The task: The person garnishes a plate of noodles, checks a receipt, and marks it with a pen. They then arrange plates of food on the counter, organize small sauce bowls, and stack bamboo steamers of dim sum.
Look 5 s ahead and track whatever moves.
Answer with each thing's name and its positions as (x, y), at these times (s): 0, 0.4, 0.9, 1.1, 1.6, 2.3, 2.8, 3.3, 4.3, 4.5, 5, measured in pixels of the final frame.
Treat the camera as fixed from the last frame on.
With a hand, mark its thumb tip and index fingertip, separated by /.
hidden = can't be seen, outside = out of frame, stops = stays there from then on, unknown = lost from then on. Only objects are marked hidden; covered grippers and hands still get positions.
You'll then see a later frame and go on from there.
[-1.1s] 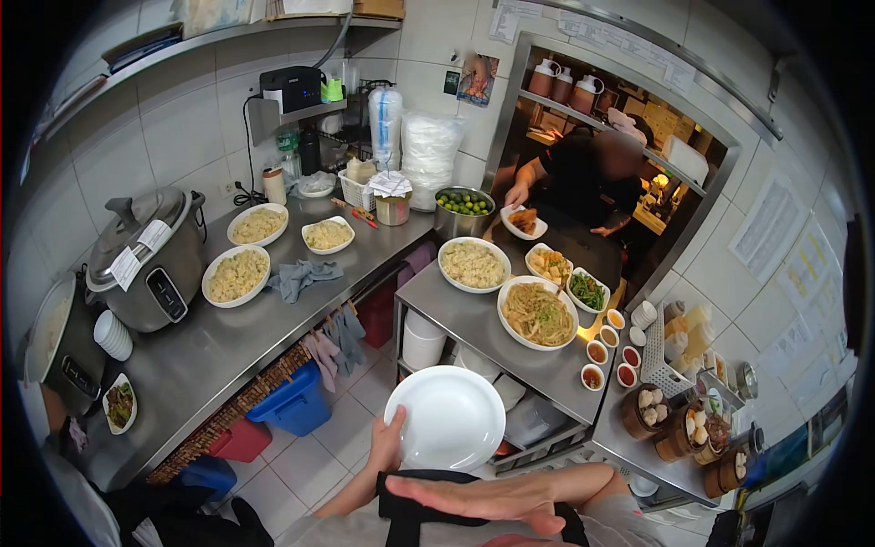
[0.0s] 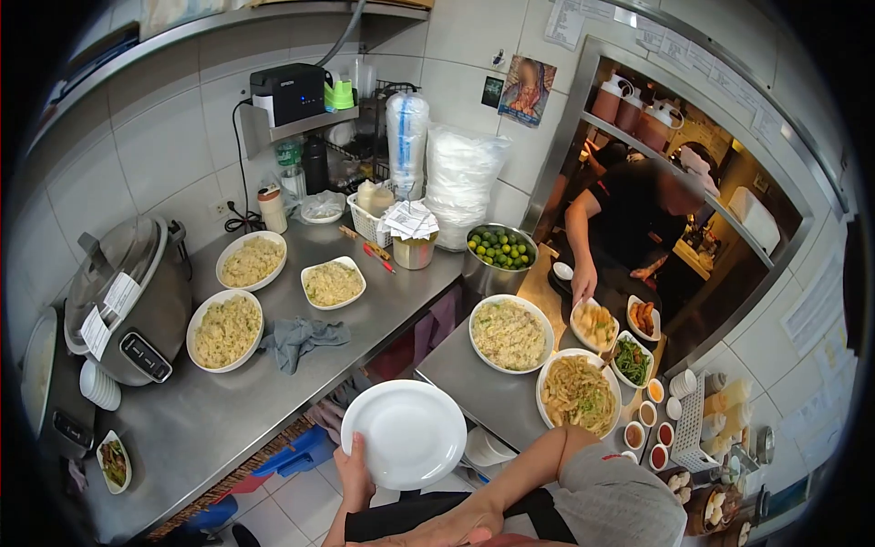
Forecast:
empty white round plate: (403, 433) (425, 464) (496, 514) (543, 527) (630, 535) (644, 534) (647, 536) (683, 529) (688, 534) stops
left hand: (357, 428)/(367, 426) (377, 459)/(384, 453) (454, 510)/(457, 499) (515, 519)/(520, 512) (619, 525)/(616, 522) (637, 531)/(634, 525) (644, 523)/(639, 522) (677, 525)/(675, 522) (681, 544)/(673, 535) outside/(669, 539) (678, 546)/(667, 541)
right hand: (500, 523)/outside outside outside unknown

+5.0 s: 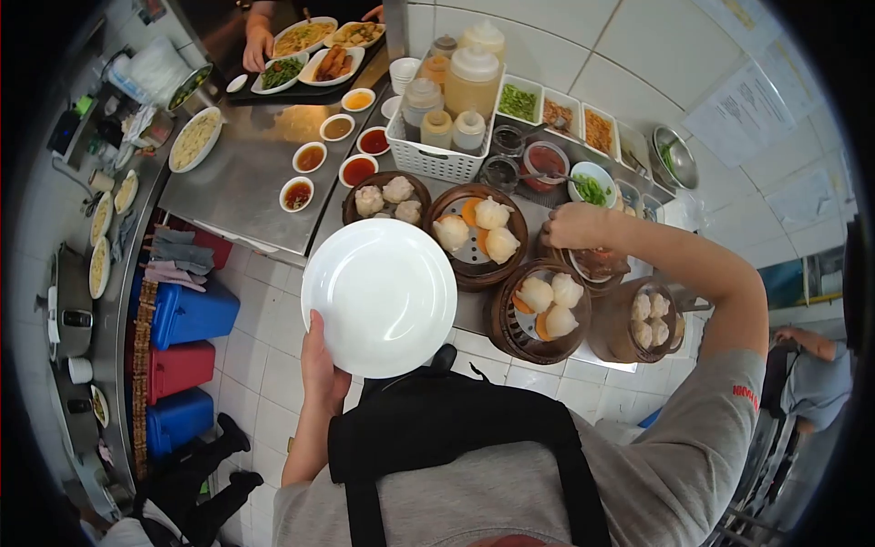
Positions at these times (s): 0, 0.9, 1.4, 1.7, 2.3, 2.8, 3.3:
empty white round plate: (379, 297) (324, 289) (316, 294) (232, 231) (221, 189) stops
left hand: (313, 307)/(339, 298) (266, 284)/(295, 278) (264, 282)/(289, 280) (203, 248)/(216, 240) (210, 211)/(202, 210) (344, 260)/(351, 230) (432, 269)/(430, 244)
right hand: (562, 237)/(560, 232) (586, 341)/(588, 337) (559, 357)/(564, 341) (558, 374)/(560, 360) (369, 262)/(405, 239) (416, 317)/(427, 309) (523, 361)/(576, 334)

